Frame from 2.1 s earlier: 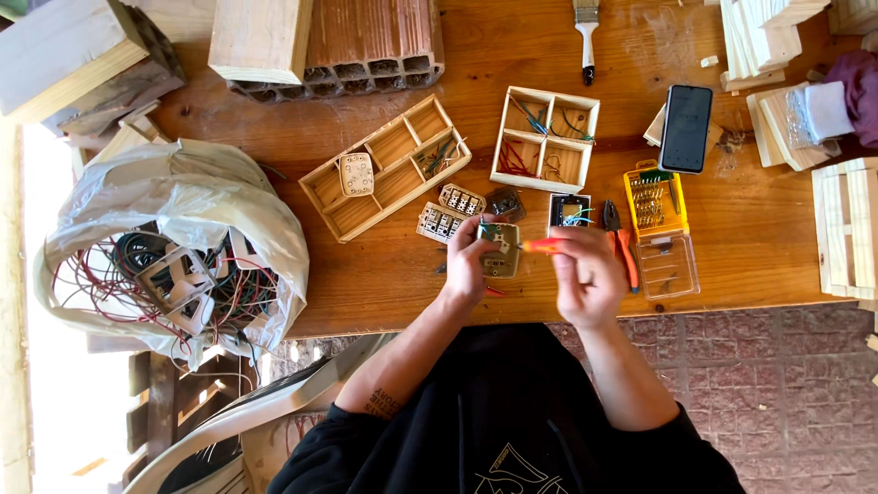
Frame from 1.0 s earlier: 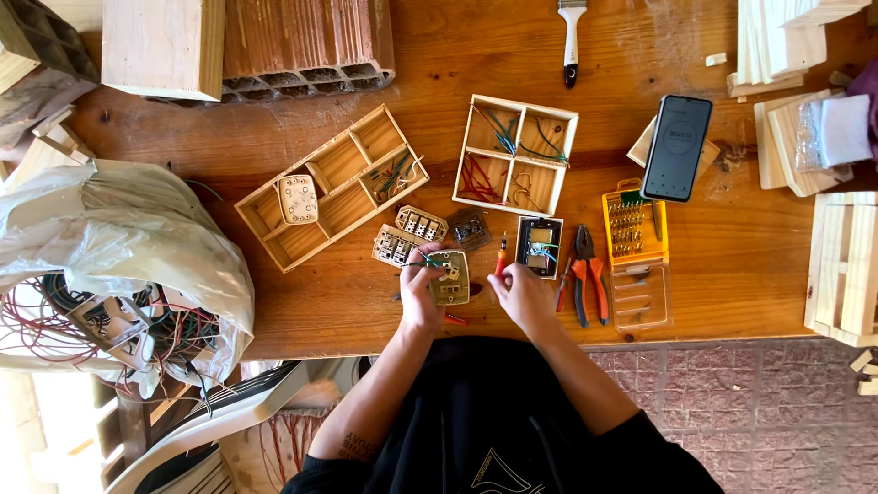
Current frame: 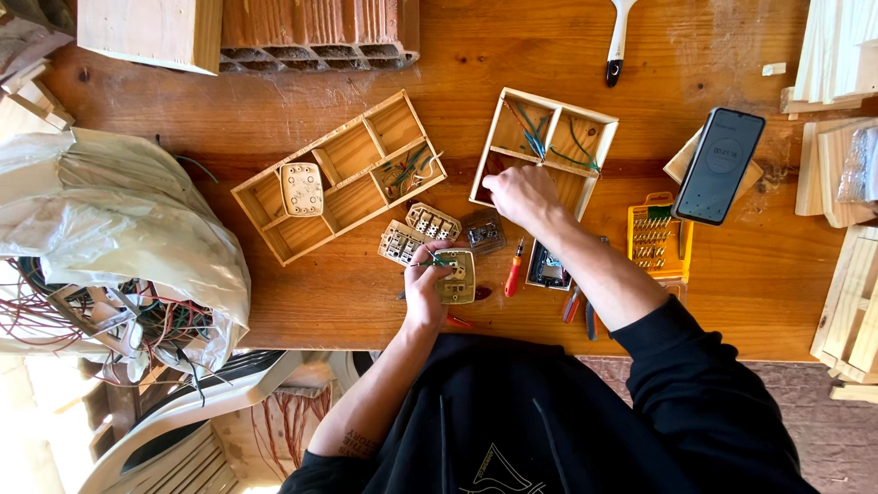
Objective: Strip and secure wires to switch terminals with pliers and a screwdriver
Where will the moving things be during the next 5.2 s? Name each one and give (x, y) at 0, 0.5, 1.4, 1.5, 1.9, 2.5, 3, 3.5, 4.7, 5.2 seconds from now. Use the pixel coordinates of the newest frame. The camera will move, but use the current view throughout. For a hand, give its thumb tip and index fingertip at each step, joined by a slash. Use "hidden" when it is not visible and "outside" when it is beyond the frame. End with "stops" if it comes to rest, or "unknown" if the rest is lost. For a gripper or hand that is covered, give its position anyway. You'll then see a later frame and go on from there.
beige switch with green wires: (454, 276) (449, 284) (475, 298) (477, 297) (473, 305) stops
short red wire: hidden hidden (525, 273) (516, 287) (497, 345) (470, 373) (475, 319) (509, 385) hidden (537, 392)
left hand: (450, 271)/(449, 243) (445, 272)/(445, 246) (480, 285)/(468, 262) (481, 286)/(467, 261) (443, 284)/(445, 275) (457, 374)/(461, 370) (454, 336)/(465, 347) (503, 383)/(501, 379) (494, 380)/(492, 380) (515, 400)/(518, 399)
right hand: (502, 191)/(497, 195) (497, 184)/(497, 186) (521, 255)/(516, 253) (514, 275)/(506, 272) (500, 338)/(498, 333) (481, 384)/(490, 372) (522, 399)/(509, 411) (527, 402)/(524, 387) (533, 366)/(545, 353) (544, 391)/(550, 379)

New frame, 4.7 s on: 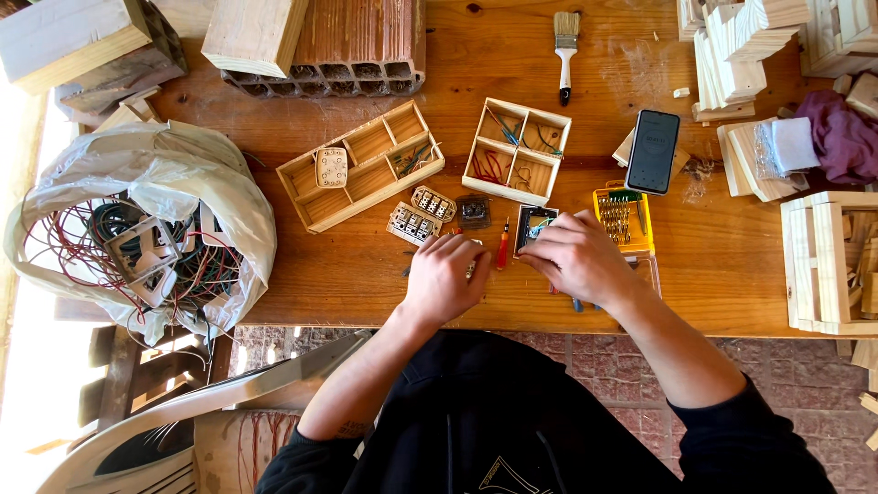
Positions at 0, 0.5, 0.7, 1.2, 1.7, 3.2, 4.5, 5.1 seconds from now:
beige switch with green wires: (473, 261) (473, 261) (473, 261) (473, 261) (467, 259) (498, 269) (495, 264) (461, 256)
short red wire: hidden (520, 264) (515, 266) (498, 226) (548, 240) hidden (515, 239) (477, 223)
left hand: (484, 254)/(482, 258) (501, 261)/(504, 265) (487, 264)/(490, 267) (466, 242)/(477, 248) (474, 267)/(459, 260) (506, 293)/(485, 254) (499, 274)/(480, 240) (460, 256)/(452, 237)
right hand: (518, 259)/(528, 255) (527, 267)/(532, 262) (542, 265)/(538, 263) (519, 259)/(505, 244) (533, 245)/(524, 240) (522, 274)/(520, 272) (502, 252)/(507, 223) (500, 267)/(492, 262)

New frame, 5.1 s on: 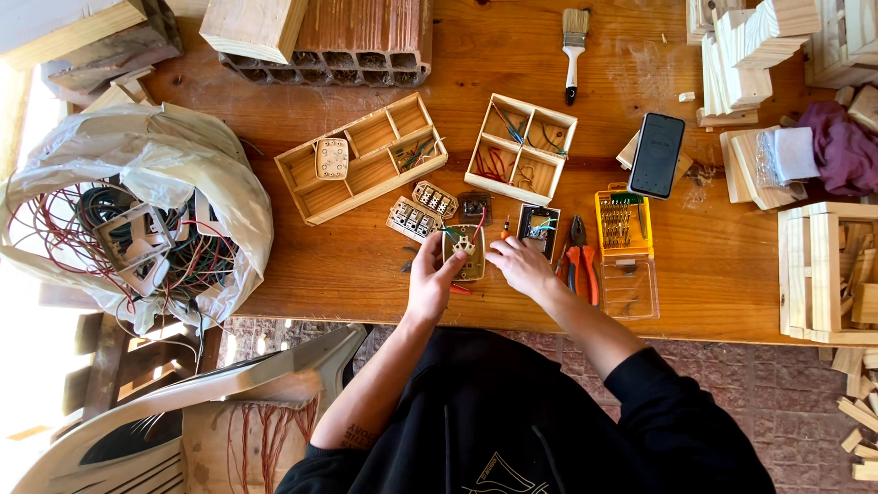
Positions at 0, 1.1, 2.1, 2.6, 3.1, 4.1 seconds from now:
beige switch with green wires: (464, 252) (476, 252) (486, 250) (481, 246) (486, 244) (490, 242)
red and yellow screwdriver: (503, 239) (520, 254) (523, 250) (519, 253) (524, 246) (535, 257)
short red wire: (481, 220) (493, 223) (516, 224) (514, 217) (518, 214) (524, 214)
left hand: (463, 253)/(455, 233) (486, 254)/(468, 226) (492, 252)/(478, 223) (490, 253)/(471, 219) (492, 255)/(473, 221) (500, 246)/(484, 218)
right hand: (500, 264)/(492, 259) (516, 264)/(518, 242) (527, 258)/(538, 250) (525, 261)/(527, 246) (532, 253)/(536, 244) (515, 253)/(520, 256)

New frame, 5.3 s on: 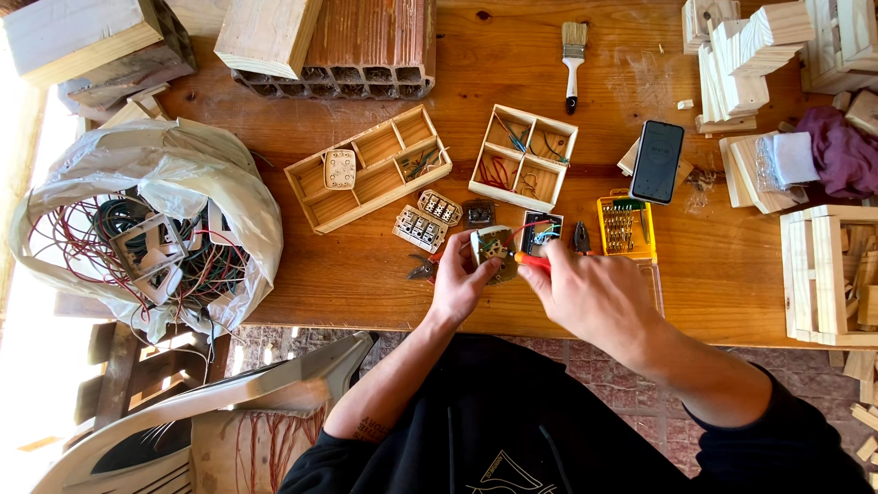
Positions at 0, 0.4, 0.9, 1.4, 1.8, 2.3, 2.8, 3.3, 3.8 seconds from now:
beige switch with green wires: (492, 252) (486, 248) (488, 245) (483, 244) (477, 238) (486, 248) stops
red and yellow screwdriver: (534, 261) (527, 260) (527, 257) (521, 261) (520, 256) (513, 261) (522, 272) (526, 256) (519, 258)
short red wire: (528, 225) (518, 218) (523, 215) (518, 211) (508, 204) (518, 216) stops
left hand: (502, 260)/(485, 233) (492, 255)/(474, 229) (498, 254)/(479, 223) (492, 251)/(473, 223) (488, 247)/(468, 218) (494, 258)/(475, 227) (490, 258)/(473, 227) (496, 254)/(477, 226) (495, 256)/(480, 227)
right hand: (527, 265)/(548, 267) (526, 270)/(537, 262) (521, 265)/(543, 265) (512, 266)/(530, 259) (517, 276)/(533, 248) (521, 270)/(547, 284) (514, 280)/(528, 270) (525, 266)/(547, 266) (513, 261)/(541, 264)

